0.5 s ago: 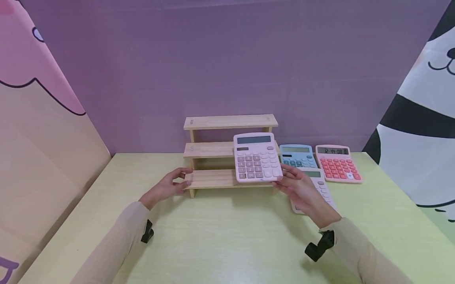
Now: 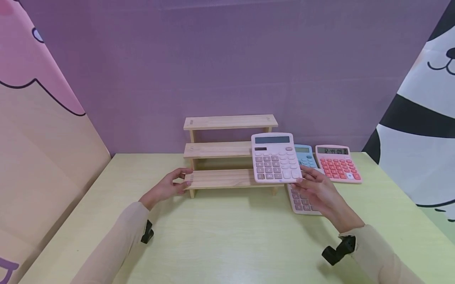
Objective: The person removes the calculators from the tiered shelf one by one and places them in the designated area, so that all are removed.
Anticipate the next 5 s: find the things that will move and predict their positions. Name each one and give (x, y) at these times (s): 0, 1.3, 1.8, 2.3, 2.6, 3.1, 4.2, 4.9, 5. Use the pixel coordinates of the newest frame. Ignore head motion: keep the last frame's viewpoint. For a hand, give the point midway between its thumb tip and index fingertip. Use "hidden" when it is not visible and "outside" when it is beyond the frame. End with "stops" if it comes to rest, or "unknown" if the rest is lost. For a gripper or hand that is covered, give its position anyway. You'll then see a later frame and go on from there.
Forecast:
pale pink calculator: (276, 159) (329, 166) (345, 176) (356, 183) (360, 187) (361, 193) (357, 193) stops
right hand: (302, 170) (358, 183) (374, 192) (386, 199) (390, 203) (392, 207) (386, 207) (382, 206) (381, 204)

